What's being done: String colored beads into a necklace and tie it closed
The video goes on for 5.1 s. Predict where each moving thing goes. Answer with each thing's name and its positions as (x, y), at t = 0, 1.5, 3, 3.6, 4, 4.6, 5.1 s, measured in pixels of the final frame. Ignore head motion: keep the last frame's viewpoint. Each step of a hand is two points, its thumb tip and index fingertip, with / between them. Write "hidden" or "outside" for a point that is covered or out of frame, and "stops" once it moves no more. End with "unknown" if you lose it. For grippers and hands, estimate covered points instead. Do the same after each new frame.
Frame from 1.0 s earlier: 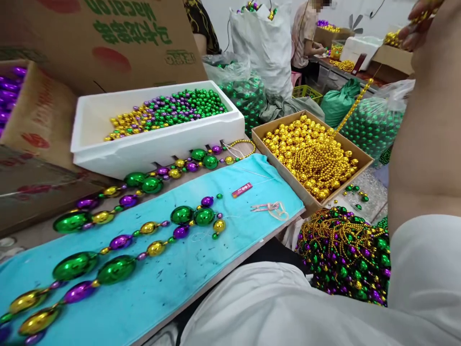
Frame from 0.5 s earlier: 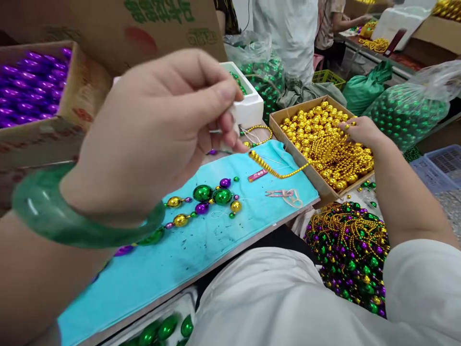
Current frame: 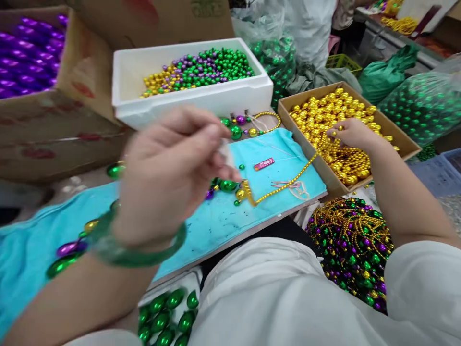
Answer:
thin gold bead strand: (279, 190) (275, 190) (278, 189) (282, 186) (286, 183) (289, 182) (285, 186)
small white-handled scissors: (293, 188) (293, 188) (319, 178) (297, 200) (293, 207) (313, 189) (328, 202)
left hand: (231, 144)/(232, 145) (266, 188)/(269, 176) (257, 169)/(256, 170) (276, 180)/(273, 181) (287, 187)/(283, 190) (290, 193)/(287, 195) (272, 173)/(269, 176)
right hand: (327, 136)/(332, 139) (300, 136)/(295, 142) (317, 176)/(321, 178) (298, 199)/(295, 206) (288, 203)/(281, 200) (300, 197)/(299, 186) (321, 207)/(323, 206)

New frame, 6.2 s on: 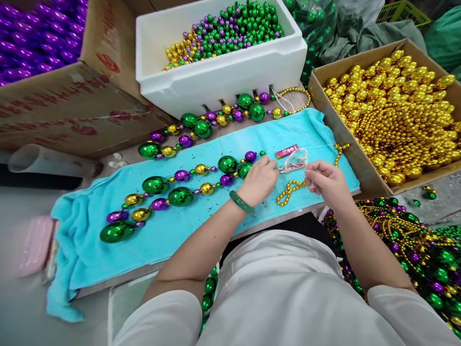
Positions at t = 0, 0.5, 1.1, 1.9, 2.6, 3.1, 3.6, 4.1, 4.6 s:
thin gold bead strand: (294, 188) (285, 194) (273, 205) (272, 200) (277, 202) (282, 198) (280, 204) (306, 180) (281, 205)
left hand: (275, 175)/(275, 180) (274, 165)/(273, 166) (251, 174)/(253, 174) (262, 182)/(266, 183) (276, 177)/(275, 180) (277, 180)/(276, 181) (269, 178)/(271, 177) (264, 170)/(265, 173) (269, 173)/(268, 173)
right hand: (303, 171)/(307, 175) (288, 174)/(291, 177) (254, 188)/(260, 188) (264, 170)/(265, 175) (272, 178)/(268, 182) (275, 172)/(275, 175) (270, 172)/(273, 173) (271, 176)/(266, 174) (272, 172)/(269, 177)

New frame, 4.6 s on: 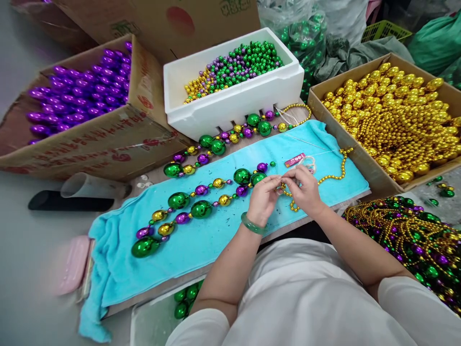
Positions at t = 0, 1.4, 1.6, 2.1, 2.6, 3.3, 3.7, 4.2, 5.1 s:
thin gold bead strand: (297, 208) (299, 199) stops
left hand: (283, 179)/(282, 179) (288, 181)/(288, 185) (284, 181)/(284, 185) (287, 182)/(285, 186) (291, 183)/(289, 187) (286, 180)/(287, 182) (282, 179)/(287, 180) (281, 177)/(283, 179) (291, 180)/(292, 170)
right hand: (286, 178)/(284, 182) (295, 180)/(297, 181) (314, 171)/(308, 167) (301, 177)/(301, 180) (301, 168)/(303, 171) (289, 178)/(288, 170) (294, 177)/(289, 173) (293, 178)/(292, 179) (293, 175)/(294, 179)

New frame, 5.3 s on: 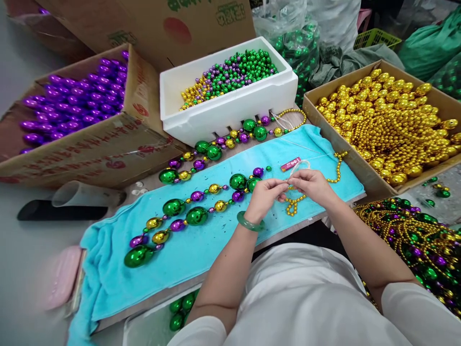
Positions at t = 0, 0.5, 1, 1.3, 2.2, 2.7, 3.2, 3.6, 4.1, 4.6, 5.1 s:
left hand: (291, 185)/(290, 186) (290, 184)/(294, 184) (294, 186)/(297, 186) (292, 180)/(292, 183) (293, 182)/(294, 184) (294, 184)/(294, 184) (286, 175)/(286, 176) (299, 185)/(297, 188) (288, 178)/(289, 182) (285, 177)/(286, 180) (285, 178)/(284, 182)
right hand: (289, 180)/(291, 184) (289, 196)/(282, 171) (289, 196)/(280, 174) (286, 188)/(283, 171) (291, 178)/(291, 179) (301, 168)/(303, 171) (294, 183)/(290, 186) (293, 178)/(294, 183) (290, 179)/(293, 182) (290, 181)/(287, 180) (294, 178)/(297, 180)

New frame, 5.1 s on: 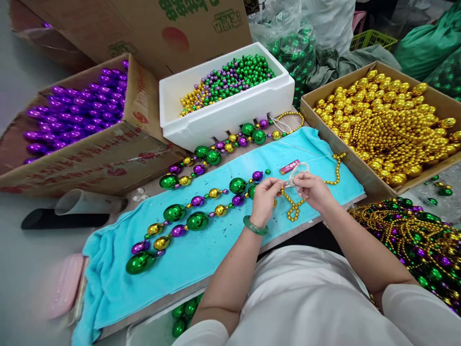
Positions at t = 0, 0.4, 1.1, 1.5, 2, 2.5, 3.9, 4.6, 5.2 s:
thin gold bead strand: (297, 208) (297, 208) (297, 204) (297, 203) (296, 204) (264, 222) (304, 212) (330, 178) (316, 194)
left hand: (284, 182)/(284, 186) (284, 187)/(284, 192) (234, 211)/(233, 212) (218, 235)/(217, 238) (230, 241)/(226, 242) (311, 192)/(314, 190) (316, 189)/(319, 197) (315, 188)/(319, 194) (307, 194)/(311, 199)
right hand: (293, 181)/(296, 183) (303, 175)/(305, 178) (317, 194)/(310, 191) (321, 191)/(315, 190) (322, 191)/(319, 192) (321, 191)/(321, 195) (338, 172)/(333, 164) (351, 157)/(351, 158) (313, 195)/(315, 191)

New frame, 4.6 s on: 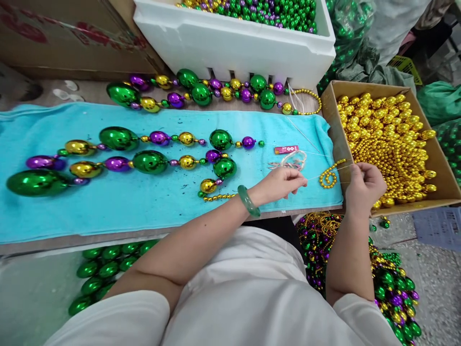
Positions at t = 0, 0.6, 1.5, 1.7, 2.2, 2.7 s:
thin gold bead strand: (324, 179) (303, 188) (282, 186) (280, 185) (286, 185) (288, 185)
large green, purple and gold bead strand: (151, 161) (145, 166) (142, 169) (141, 169) (125, 159) (124, 160)
left hand: (306, 182)/(306, 190) (295, 185)/(295, 191) (200, 198)/(200, 192) (196, 195)/(195, 192) (177, 191)/(179, 189) (195, 191)/(198, 191)
right hand: (353, 167)/(351, 168) (299, 188)/(301, 185) (314, 187)/(314, 187) (315, 184)/(316, 184) stops

